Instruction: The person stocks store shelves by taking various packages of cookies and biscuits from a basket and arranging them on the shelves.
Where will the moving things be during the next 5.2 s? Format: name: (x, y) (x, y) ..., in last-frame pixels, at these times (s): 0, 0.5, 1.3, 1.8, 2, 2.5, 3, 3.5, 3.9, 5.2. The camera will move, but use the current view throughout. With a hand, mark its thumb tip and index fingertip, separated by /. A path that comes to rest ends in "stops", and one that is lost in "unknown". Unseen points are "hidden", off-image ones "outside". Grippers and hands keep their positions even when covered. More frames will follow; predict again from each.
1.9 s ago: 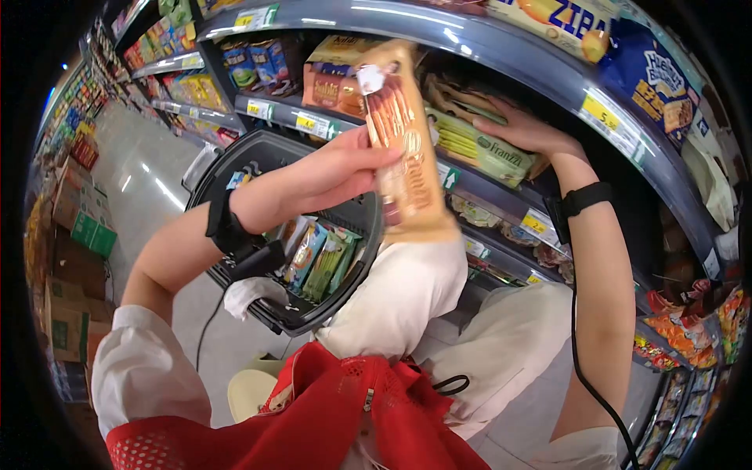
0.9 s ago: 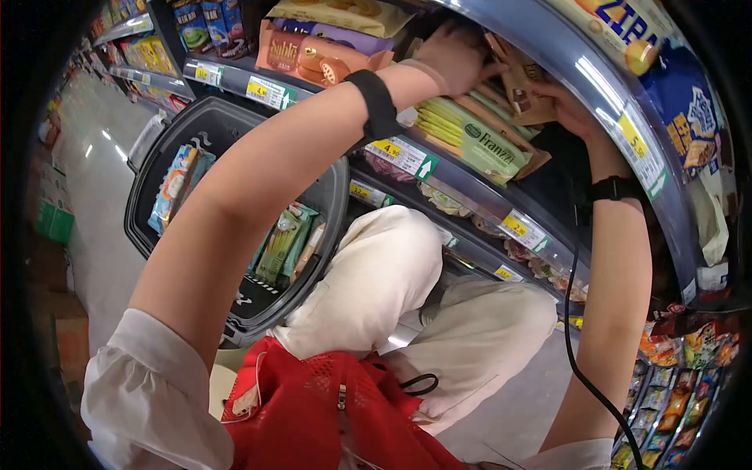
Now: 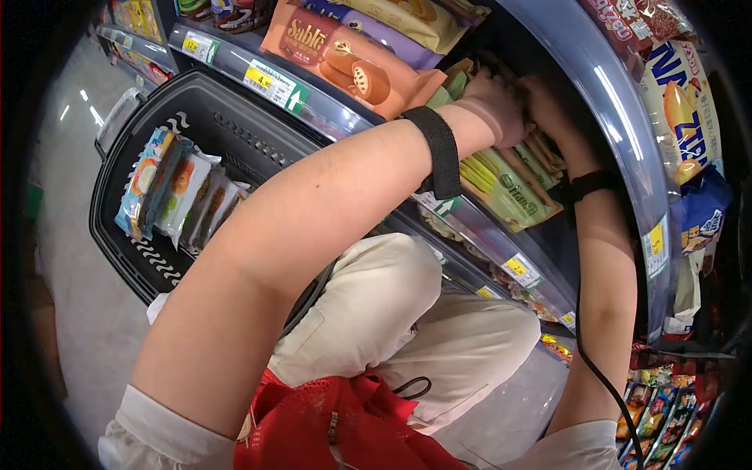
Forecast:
row of green and tan Franzzi packs: (505, 170) (507, 171) (506, 167) (503, 168) (507, 171) (500, 166) (501, 169) (506, 163) (496, 160) (499, 146)
blue milk cookie pack: (236, 239) (236, 239) (236, 239) (236, 239) (236, 239) (236, 239) (236, 239) (236, 239) (236, 239) (245, 199)
left hand: (532, 126)/(520, 93) (531, 126)/(520, 95) (533, 125)/(516, 96) (532, 120)/(522, 87) (532, 127)/(522, 92) (529, 128)/(519, 90) (533, 129)/(521, 92) (531, 129)/(525, 89) (520, 113)/(519, 91) (246, 217)/(236, 194)
right hand: (532, 88)/(526, 73) (527, 110)/(523, 95) (532, 108)/(542, 90) (537, 105)/(537, 91) (539, 111)/(534, 94) (549, 112)/(551, 102) (554, 119)/(551, 109) (544, 115)/(540, 102) (519, 116)/(529, 81) (531, 117)/(535, 98)

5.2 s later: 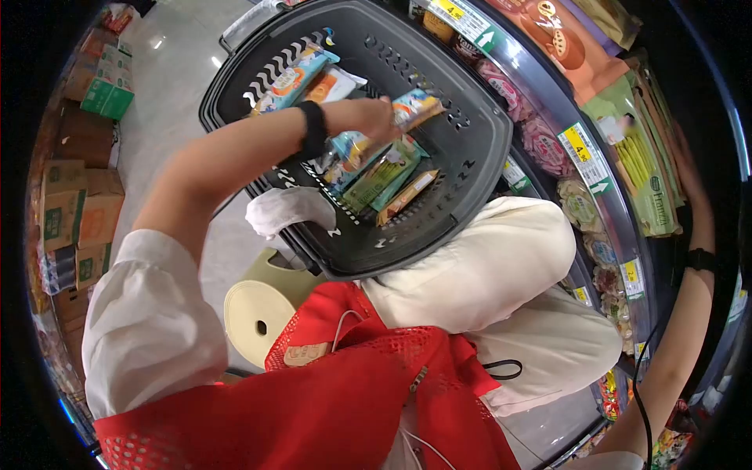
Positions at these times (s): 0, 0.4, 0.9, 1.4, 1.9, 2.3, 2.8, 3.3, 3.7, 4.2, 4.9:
row of green and tan Franzzi packs: (640, 153) (640, 156) (632, 149) (650, 129) (656, 105) (658, 105) (656, 105) (656, 97) (658, 107) (658, 110) (660, 102)
blue milk cookie pack: (388, 125) (387, 122) hidden hidden hidden hidden (407, 187) (407, 187) (407, 187) (408, 171) (369, 156)
blue milk cookie pack: (348, 168) (348, 168) (348, 168) (348, 168) (348, 168) (348, 168) (348, 168) (348, 168) (348, 168) (353, 153) (362, 126)
left hand: (388, 141)/(380, 117) (373, 149)/(368, 136) (587, 186)/(589, 174) (627, 175)/(638, 165) (652, 155)/(657, 142) (650, 145)/(654, 144) (598, 129)/(607, 124) (434, 146)/(431, 142) (415, 178)/(409, 168) (416, 171)/(405, 154) (371, 124)/(364, 109)
right hand: (670, 136)/(673, 120) (667, 136)/(671, 119) (664, 131)/(668, 119) (671, 123)/(673, 109) (669, 97)/(670, 82) (677, 106)/(678, 94) (668, 153)/(682, 160) (657, 128)/(675, 132) (663, 141)/(676, 147) (665, 138)/(681, 144) (674, 168)/(698, 157)

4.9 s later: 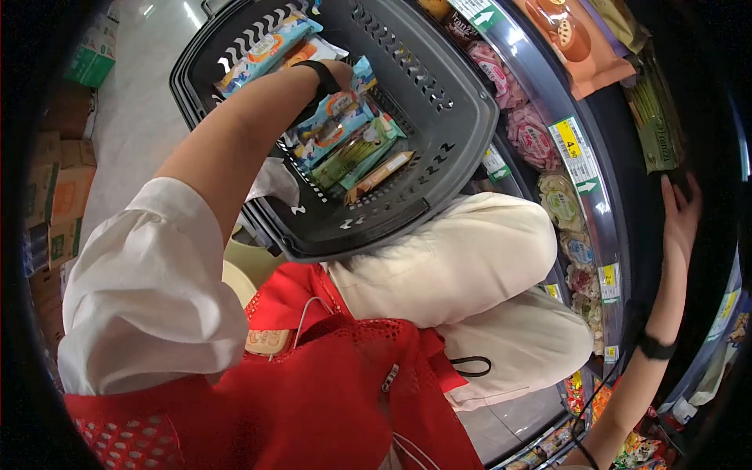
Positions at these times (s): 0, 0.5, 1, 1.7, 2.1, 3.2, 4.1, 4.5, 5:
tan Franzzi cookie pack: (380, 176) (376, 182) (385, 164) (387, 130) (549, 288) (650, 128) (652, 137) stops
blue milk cookie pack: (268, 53) (268, 53) (268, 53) (268, 53) (268, 53) (265, 54) (374, 68) (569, 262) (557, 378)
left hand: (349, 98)/(342, 83) (384, 167)/(386, 166) (384, 171)/(387, 167) (395, 122)/(397, 117) (528, 268)/(532, 270) (287, 16)/(291, 7) (398, 54)/(395, 53) (599, 281)/(587, 254) (577, 341)/(574, 324)
right hand: (664, 179)/(690, 173) (667, 275)/(691, 254) (649, 296)/(672, 275) (617, 304)/(643, 275) (581, 290)/(603, 258) (658, 163)/(673, 157) (639, 231)/(665, 205) (537, 337)/(579, 287) (558, 414)/(573, 395)

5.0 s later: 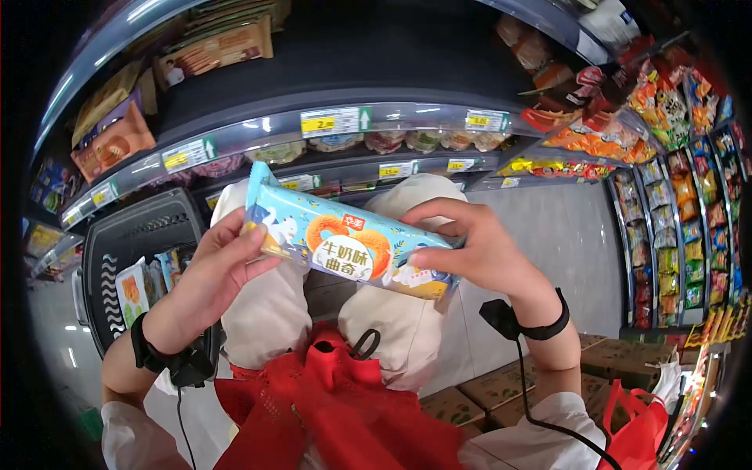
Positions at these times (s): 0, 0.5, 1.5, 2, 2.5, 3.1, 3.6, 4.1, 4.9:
blue milk cookie pack: (350, 243) (447, 231) (465, 234) (362, 49) (348, 60) (327, 59) (327, 59) (327, 59) (335, 61)
blue milk cookie pack: (165, 282) (165, 282) (165, 282) (165, 282) (165, 282) (165, 282) (173, 287) (150, 266) (380, 123)
left hand: (257, 225)/(272, 211) (388, 239)/(390, 228) (419, 229)/(422, 217) (301, 44)/(309, 50) (295, 67)/(267, 53) (119, 235)/(119, 242) (182, 288)/(175, 288) (155, 278)/(154, 253) (268, 95)/(270, 58)
right hand: (418, 257)/(409, 220) (530, 226)/(525, 211) (548, 243)/(538, 233) (538, 257)/(521, 249) (529, 259)/(515, 251) (513, 210)/(499, 202) (365, 84)/(355, 73) (238, 163)/(216, 132) (445, 156)/(443, 110)

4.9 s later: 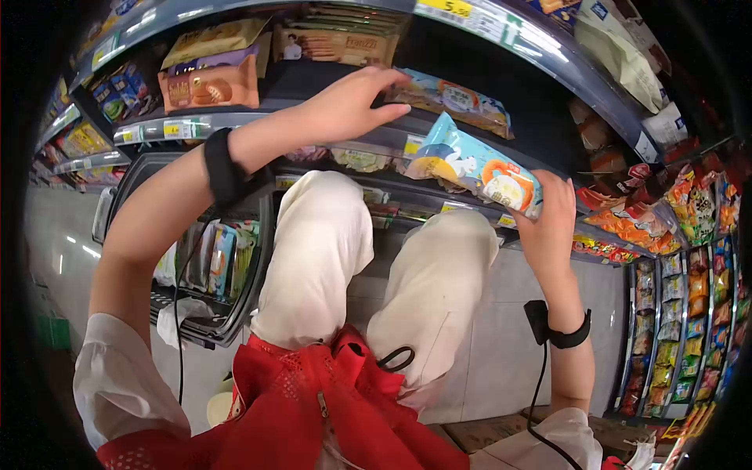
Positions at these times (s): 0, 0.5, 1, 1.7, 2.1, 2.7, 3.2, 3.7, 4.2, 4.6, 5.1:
row of green and tan Franzzi packs: (349, 20) (349, 20) (349, 20) (349, 20) (359, 32) (367, 19) (341, 28) stops
tan Franzzi cookie pack: (337, 47) (337, 47) (337, 47) (337, 47) (345, 61) (358, 49) (337, 58) stops
blue milk cookie pack: (449, 101) (465, 90) (461, 83) (469, 90) stops
blue milk cookie pack: (476, 168) (501, 171) (446, 113) (443, 117) (455, 117) (475, 121) stops
green Franzzi cookie pack: (243, 258) (243, 258) (243, 258) (243, 258) (243, 258) (243, 258) (243, 258) (243, 258) (237, 261) (167, 186) (272, 99)
left hand: (401, 111)/(408, 79) (431, 90)/(449, 62) (422, 80)/(443, 58) (435, 81)/(447, 64) (328, 68)/(352, 36) (335, 41)/(346, 26) (240, 170)/(222, 160) (249, 242)/(248, 228) (230, 236)/(228, 228) (156, 157)/(152, 151) (219, 94)/(223, 93)
right hand: (521, 211)/(533, 176) (543, 211)/(561, 178) (486, 133)/(488, 106) (484, 135)/(485, 108) (470, 161)/(476, 121) (468, 195)/(465, 149) (416, 209)/(387, 154) (447, 228)/(424, 171) (440, 225)/(419, 174) (428, 242)/(401, 188) (361, 134)/(367, 65)

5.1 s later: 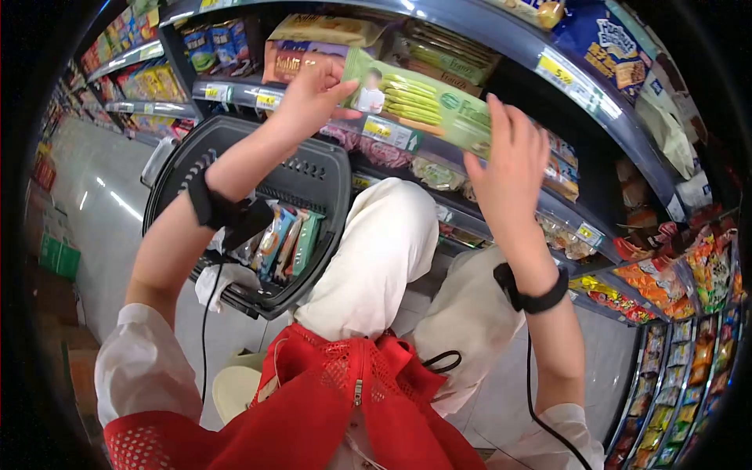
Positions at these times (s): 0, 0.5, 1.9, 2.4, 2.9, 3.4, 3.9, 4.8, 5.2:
row of green and tan Franzzi packs: (447, 52) (447, 52) (438, 39) (434, 39) (437, 35) (436, 35) (428, 33) (441, 45) (441, 45)
tan Franzzi cookie pack: (441, 76) (441, 76) (431, 58) (437, 59) (432, 55) (446, 68) (436, 64) (413, 61) (413, 61)
green Franzzi cookie pack: (421, 103) (429, 90) (415, 72) (408, 78) (390, 76) (391, 74) (391, 78) (401, 75) (395, 80)
left hand: (354, 80)/(356, 81) (401, 93)/(393, 68) (395, 105)/(408, 83) (397, 105)/(406, 94) (411, 106)/(406, 93) (410, 107)/(409, 94) (409, 105)/(410, 92) (385, 110)/(383, 95) (286, 179)/(281, 175)
right hand: (470, 154)/(494, 102) (440, 123)/(453, 87) (439, 82)/(456, 63) (428, 62)/(445, 40) (422, 51)/(437, 46) (425, 51)/(434, 37) (424, 51)/(435, 35) (450, 104)/(444, 72) (447, 107)/(444, 69)

